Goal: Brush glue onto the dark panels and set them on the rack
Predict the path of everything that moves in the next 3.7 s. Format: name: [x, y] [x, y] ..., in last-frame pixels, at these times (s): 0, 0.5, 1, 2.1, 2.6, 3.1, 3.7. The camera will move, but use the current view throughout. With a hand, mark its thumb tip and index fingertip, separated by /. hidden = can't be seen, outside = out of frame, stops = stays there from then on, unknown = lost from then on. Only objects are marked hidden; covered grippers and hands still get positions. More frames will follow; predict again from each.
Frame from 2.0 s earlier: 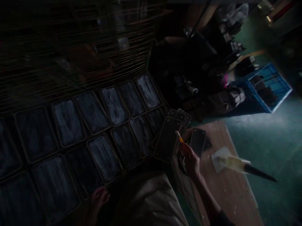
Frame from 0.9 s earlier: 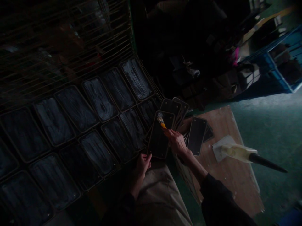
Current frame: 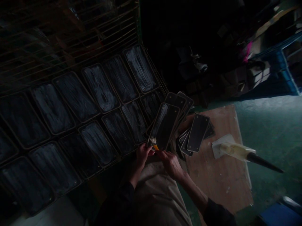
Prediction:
orange-handled glue brush: [156, 147] [176, 117] [166, 143] [177, 134] [173, 142] [165, 153] [173, 134]
right hand: [160, 157]/[155, 151] [181, 124]/[178, 119] [169, 151]/[165, 147] [184, 137]/[179, 134] [177, 149]/[173, 146] [172, 158]/[168, 153] [179, 137]/[176, 134]

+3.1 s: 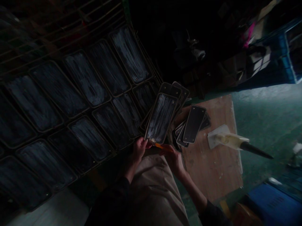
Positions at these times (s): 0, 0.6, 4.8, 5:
orange-handled glue brush: [159, 146] [167, 126] [240, 154] [232, 153]
right hand: [166, 151]/[162, 146] [173, 129]/[170, 127] [245, 155]/[238, 153] [239, 158]/[236, 158]

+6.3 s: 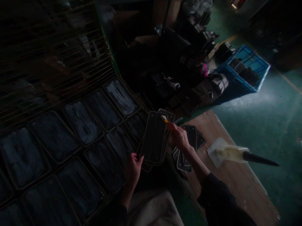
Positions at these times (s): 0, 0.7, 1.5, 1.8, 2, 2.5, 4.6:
orange-handled glue brush: [167, 122] [162, 138] [154, 134] [151, 121] [145, 146] [157, 126] hidden
dark rounded panel: [155, 137] [155, 136] [153, 136] [153, 136] [154, 137] [154, 137] [145, 140]
left hand: [142, 156]/[137, 155] [142, 156]/[138, 156] [141, 156]/[139, 158] [141, 155]/[139, 155] [140, 155]/[139, 154] [140, 156]/[139, 154] [136, 164]/[139, 154]
right hand: [169, 129]/[166, 125] [166, 147]/[162, 143] [158, 141]/[154, 138] [154, 129]/[151, 126] [150, 154]/[147, 151] [162, 130]/[159, 126] unknown

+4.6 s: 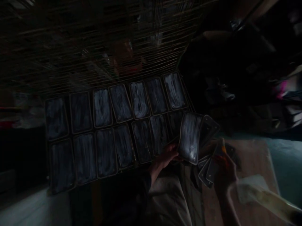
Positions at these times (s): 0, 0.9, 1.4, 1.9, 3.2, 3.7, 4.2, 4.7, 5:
orange-handled glue brush: hidden hidden hidden [211, 142] [200, 157] [212, 141] [196, 147] [197, 147] [209, 132]
dark rounded panel: [190, 138] [139, 148] [128, 147] stops
left hand: [183, 155]/[184, 148] [129, 167]/[131, 167] [121, 170]/[120, 167] [124, 170]/[123, 172] [179, 150]/[175, 150] [178, 150]/[176, 151] stops

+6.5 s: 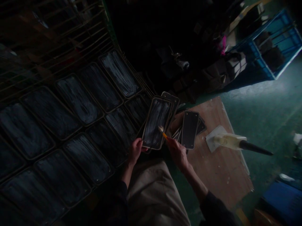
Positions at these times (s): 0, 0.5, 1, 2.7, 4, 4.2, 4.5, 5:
orange-handled glue brush: [165, 136] [157, 149] [168, 123] [171, 127] [219, 153] [223, 153] [227, 155] [230, 157]
dark rounded panel: [156, 123] [157, 123] [156, 125] [108, 146] [112, 139] stops
dark rounded panel: hidden hidden hidden [145, 131] [162, 129] [163, 126] [163, 126] [167, 127]
left hand: [143, 140]/[144, 140] [144, 141]/[144, 140] [146, 142]/[145, 139] [111, 170]/[112, 166] [153, 126]/[149, 128] [155, 125]/[150, 127] [156, 125]/[148, 121] [161, 124]/[152, 122]
right hand: [170, 144]/[166, 139] [164, 154]/[161, 150] [175, 130]/[172, 125] [174, 138]/[178, 130] [224, 161]/[222, 156] [228, 162]/[226, 157] [233, 164]/[230, 159] [233, 163]/[231, 159]

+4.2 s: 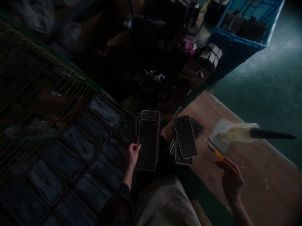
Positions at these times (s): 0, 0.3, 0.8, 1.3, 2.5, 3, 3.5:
orange-handled glue brush: [219, 155] [226, 156] [232, 158] [208, 142] [240, 143] [239, 147] [253, 149]
dark rounded panel: [147, 144] [148, 144] [152, 143] [155, 142] hidden hidden [189, 147]
left hand: [141, 144]/[138, 147] [143, 144]/[136, 142] [148, 141]/[139, 142] [150, 140]/[142, 140] unknown
right hand: [225, 165]/[225, 159] [234, 165]/[233, 160] [236, 165]/[235, 159] [210, 152]/[209, 146] [239, 145]/[238, 142] [235, 151]/[235, 147] [258, 154]/[253, 150]

